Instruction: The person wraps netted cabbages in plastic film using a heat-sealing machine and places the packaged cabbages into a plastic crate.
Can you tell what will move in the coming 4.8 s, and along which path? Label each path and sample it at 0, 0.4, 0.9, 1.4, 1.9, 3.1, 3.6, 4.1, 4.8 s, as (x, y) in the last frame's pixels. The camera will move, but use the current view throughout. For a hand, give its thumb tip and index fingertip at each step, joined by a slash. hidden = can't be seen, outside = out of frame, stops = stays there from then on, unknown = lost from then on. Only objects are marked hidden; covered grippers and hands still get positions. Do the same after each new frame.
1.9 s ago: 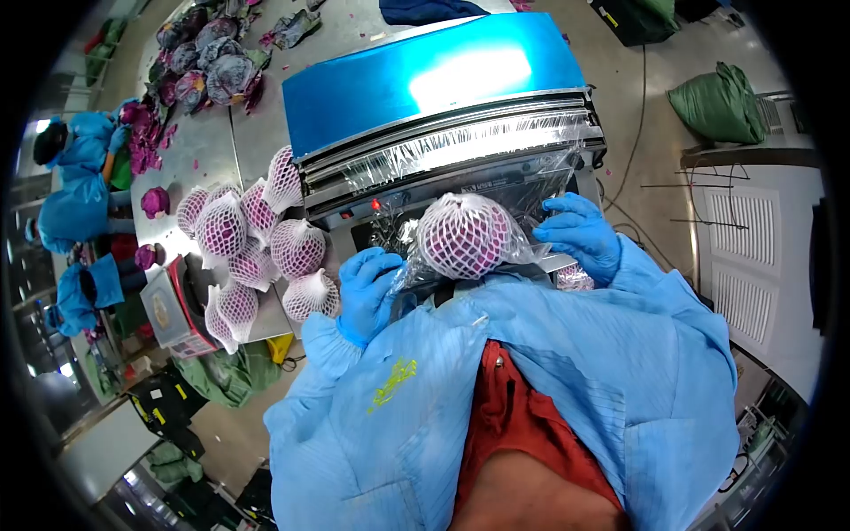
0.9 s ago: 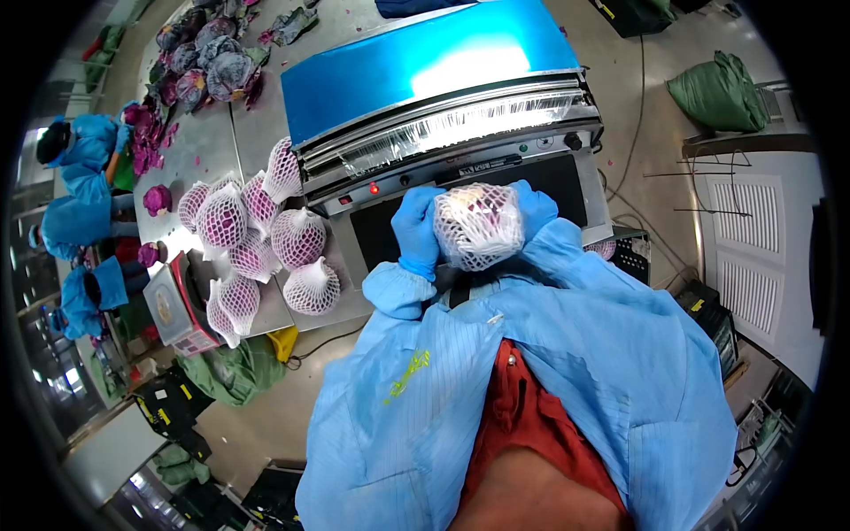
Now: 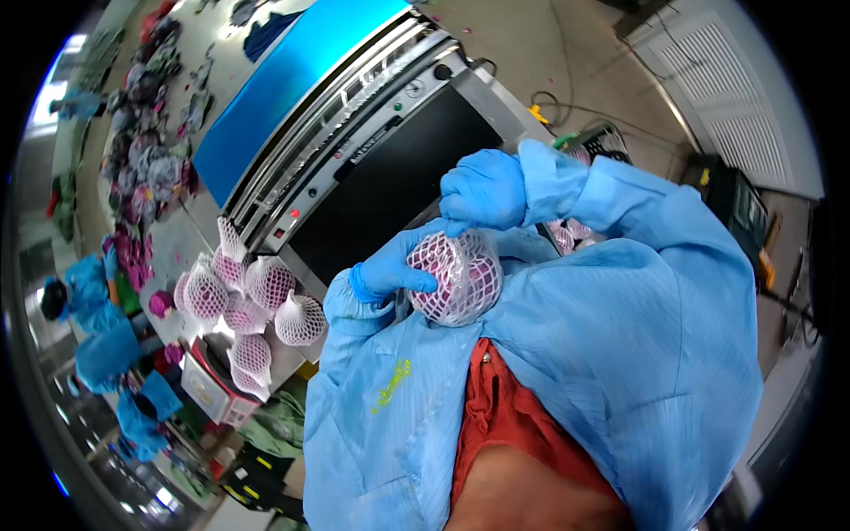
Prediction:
netted purple cabbage: (453, 277) (489, 347) (534, 332) (626, 267) (614, 240) (615, 244) (615, 244) (615, 244) hidden
left hand: (431, 290)/(462, 231) (475, 364)/(496, 290) (551, 313)/(564, 296) (621, 243)/(613, 240) (597, 255)/(593, 257) (590, 251)/(586, 255) (599, 252)/(595, 257) (607, 241)/(603, 245) (457, 286)/(460, 273)
right hand: (458, 233)/(449, 211) (467, 326)/(471, 303) (540, 294)/(528, 280) (638, 264)/(630, 256) (628, 241)/(617, 244) (568, 243)/(576, 228) (578, 270)/(592, 260) (594, 206)/(608, 195) (497, 252)/(486, 245)

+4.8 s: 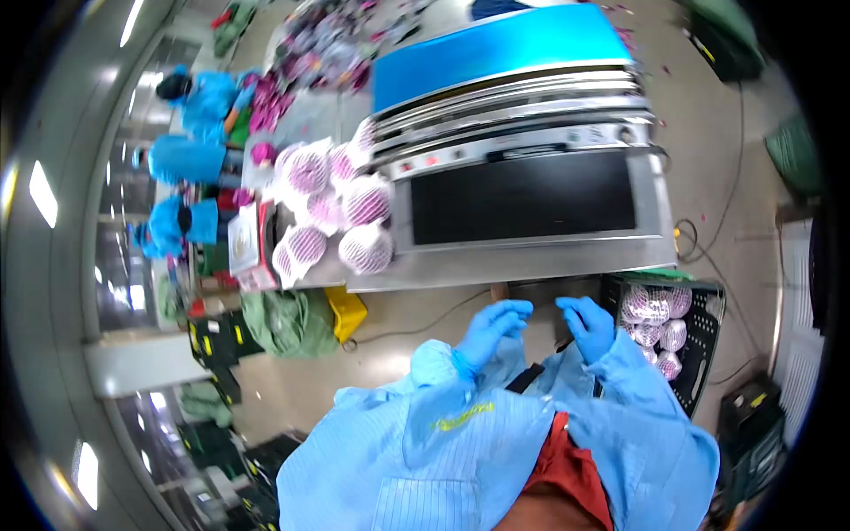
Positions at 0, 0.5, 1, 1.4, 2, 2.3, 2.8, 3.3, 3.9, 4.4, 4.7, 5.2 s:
netted purple cabbage: (365, 248) (351, 247) (312, 168) (464, 35) (448, 22) (413, 11) stops
clear plastic film: (511, 109) (511, 109) (511, 109) (511, 109) (511, 109) (511, 109) (508, 122) (463, 45) (455, 45) (501, 44) (515, 41) (484, 43)
left hand: (517, 320)/(527, 311) (347, 263)/(371, 252) (322, 189)/(324, 175) (445, 21)/(451, 33) (430, 26)/(443, 34) (414, 86)/(415, 80) (409, 122)/(416, 132) (313, 73)/(322, 81) (329, 87)/(336, 85) (380, 33)/(391, 28) (398, 28)/(407, 25) (348, 46)/(354, 52)
right hand: (569, 318)/(565, 306) (335, 263)/(331, 233) (323, 195)/(326, 142) (483, 14)/(506, 40) (490, 25)/(514, 63) (558, 38)/(572, 57) (587, 86)/(590, 97) outside outside outside outside outside

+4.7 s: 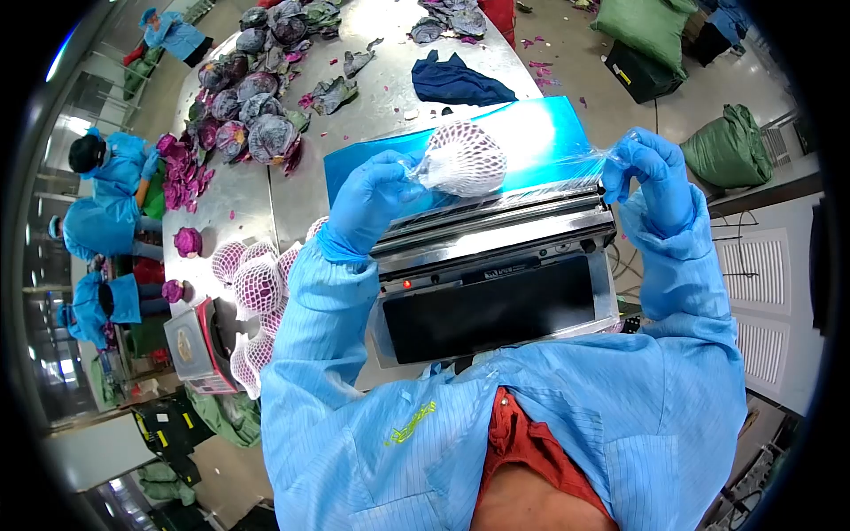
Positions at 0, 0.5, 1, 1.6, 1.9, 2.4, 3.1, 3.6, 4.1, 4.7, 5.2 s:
netted purple cabbage: (462, 159) (462, 159) (462, 159) (462, 159) (442, 141) (440, 149) (498, 310) (486, 329) (489, 331) (495, 336) (465, 223)
clear plastic film: (518, 186) (489, 188) (469, 173) (429, 160) (441, 179) (461, 201) (488, 259) (484, 239) stops
left hand: (398, 168)/(407, 162) (335, 188)/(344, 198) (267, 209)/(287, 192) (293, 134)/(286, 120) (431, 195)/(393, 169) (453, 164)/(411, 143) (504, 326)/(483, 284) (476, 318)/(452, 296) (437, 340)/(441, 333) (455, 323)/(451, 296) (406, 192)/(426, 182)
right hand: (629, 149)/(618, 164) (636, 150)/(622, 164) (669, 100)/(642, 114) (497, 80)/(495, 76) (478, 163)/(445, 98) (463, 170)/(436, 113) (498, 345)/(510, 290) (524, 351)/(522, 313) (532, 365)/(527, 360) (521, 370)/(529, 332) (509, 233)/(511, 210)

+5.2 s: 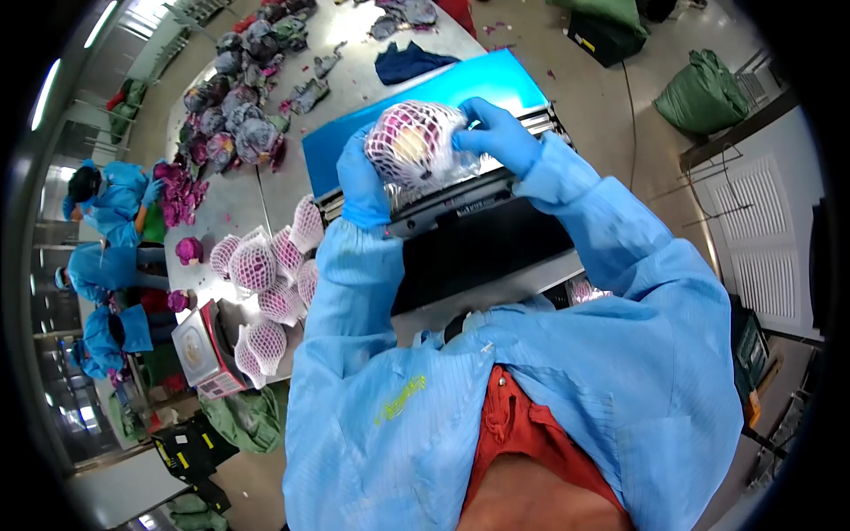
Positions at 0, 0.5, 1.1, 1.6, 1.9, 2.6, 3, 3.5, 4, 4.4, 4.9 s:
netted purple cabbage: (413, 143) (403, 111) (400, 109) (400, 109) (400, 109) (414, 135) (459, 251) (452, 237) (476, 261) (487, 251) (502, 278)
clear plastic film: (458, 170) (458, 170) (445, 176) (438, 177) (408, 121) (432, 167) (456, 197) (493, 224) (432, 276) (453, 178) (453, 178)
left hand: (362, 134)/(379, 124) (363, 117)/(370, 105) (358, 224)/(356, 227) (354, 208)/(356, 213) (274, 176)/(287, 176) (386, 136)/(397, 139) (426, 246)/(445, 258) (402, 283)/(404, 272) (386, 272)/(394, 277) (451, 238)/(446, 234) (473, 231)/(503, 242)
right hand: (452, 142)/(453, 128) (436, 110)/(431, 95) (523, 137)/(533, 150) (520, 135)/(522, 150) (522, 52)/(524, 73) (432, 130)/(424, 110) (463, 229)/(473, 236) (522, 238)/(508, 225) (535, 222)/(536, 244) (498, 224)/(511, 229) (515, 241)/(529, 242)

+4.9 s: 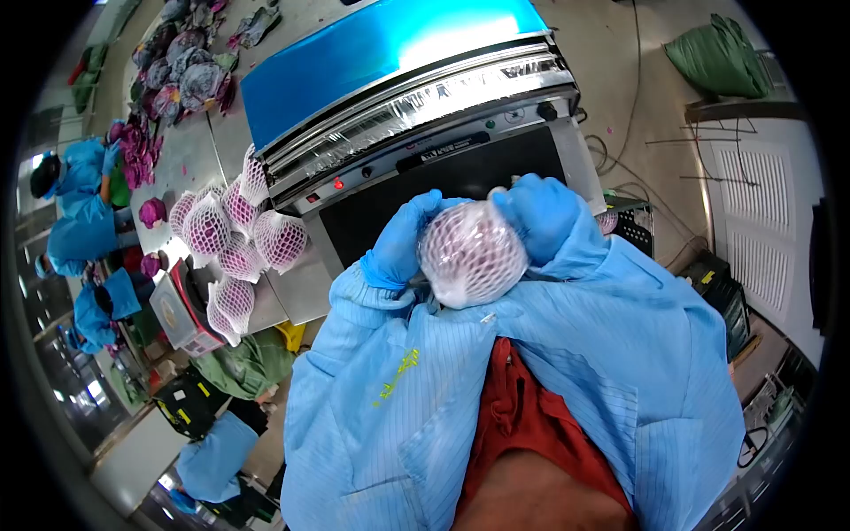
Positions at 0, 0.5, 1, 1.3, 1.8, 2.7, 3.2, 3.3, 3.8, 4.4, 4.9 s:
netted purple cabbage: (471, 254) (473, 361) (493, 408) (540, 383) (611, 341) (609, 329) (598, 324) (598, 324) (598, 324) hidden hidden
left hand: (438, 194)/(477, 205) (461, 368)/(495, 322) (503, 423)/(522, 370) (555, 362)/(556, 360) (611, 311)/(618, 310) (607, 312)/(627, 314) (601, 312)/(620, 315) (600, 314)/(617, 315) (585, 331)/(589, 310) (288, 307)/(279, 296) (213, 308)/(204, 310)
right hand: (490, 214)/(508, 214) (493, 317)/(502, 293) (485, 364)/(481, 358) (559, 382)/(553, 362) (618, 347)/(618, 346) (616, 342)/(611, 331) (594, 324)/(585, 329) (595, 324)/(585, 328) (578, 292)/(579, 286) (266, 289)/(255, 263) (230, 302)/(248, 281)

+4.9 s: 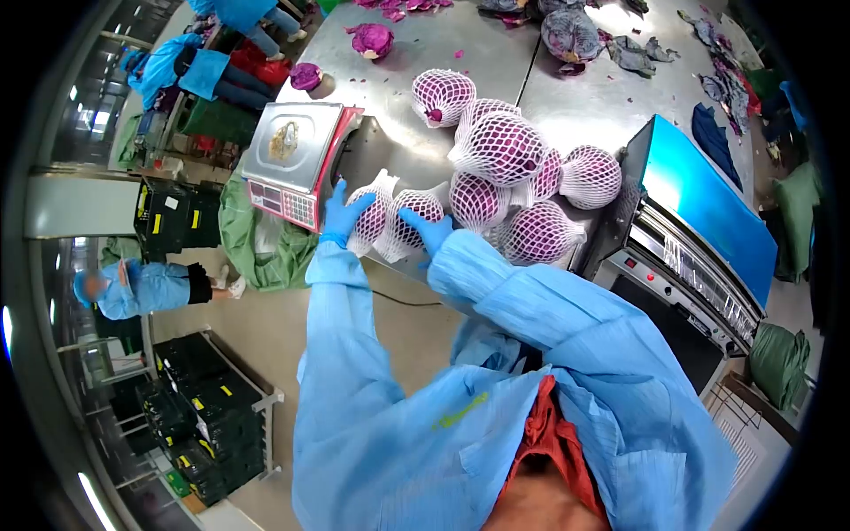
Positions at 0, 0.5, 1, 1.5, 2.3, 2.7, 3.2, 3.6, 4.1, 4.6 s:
netted purple cabbage: (369, 212) (358, 251) (707, 263) (738, 231) (741, 237) (741, 237) (741, 237) (742, 232) (715, 314) (664, 350)
netted purple cabbage: (413, 219) (416, 239) (736, 271) (760, 262) (753, 256) (753, 256) (753, 256) (755, 251) (727, 342) (683, 371)
clear plastic film: (691, 265) (691, 265) (691, 265) (691, 265) (691, 265) (681, 279) (699, 297) (711, 239) (696, 294) (673, 308)
left hand: (369, 197)/(345, 184) (345, 247)/(358, 230) (698, 237)/(692, 215) (744, 202)/(722, 200) (706, 253)/(693, 228) (688, 263)/(681, 269) (696, 264)/(692, 279) (731, 239)/(742, 195) (720, 291)/(698, 293) (638, 373)/(648, 339)
right hand: (405, 218)/(431, 215) (417, 248)/(419, 223) (755, 287)/(745, 257) (775, 261)/(763, 246) (773, 306)/(768, 302) (746, 319)/(740, 325) (770, 348)/(765, 356) (766, 288)/(776, 241) (764, 325)/(741, 318) (694, 406)/(714, 369)

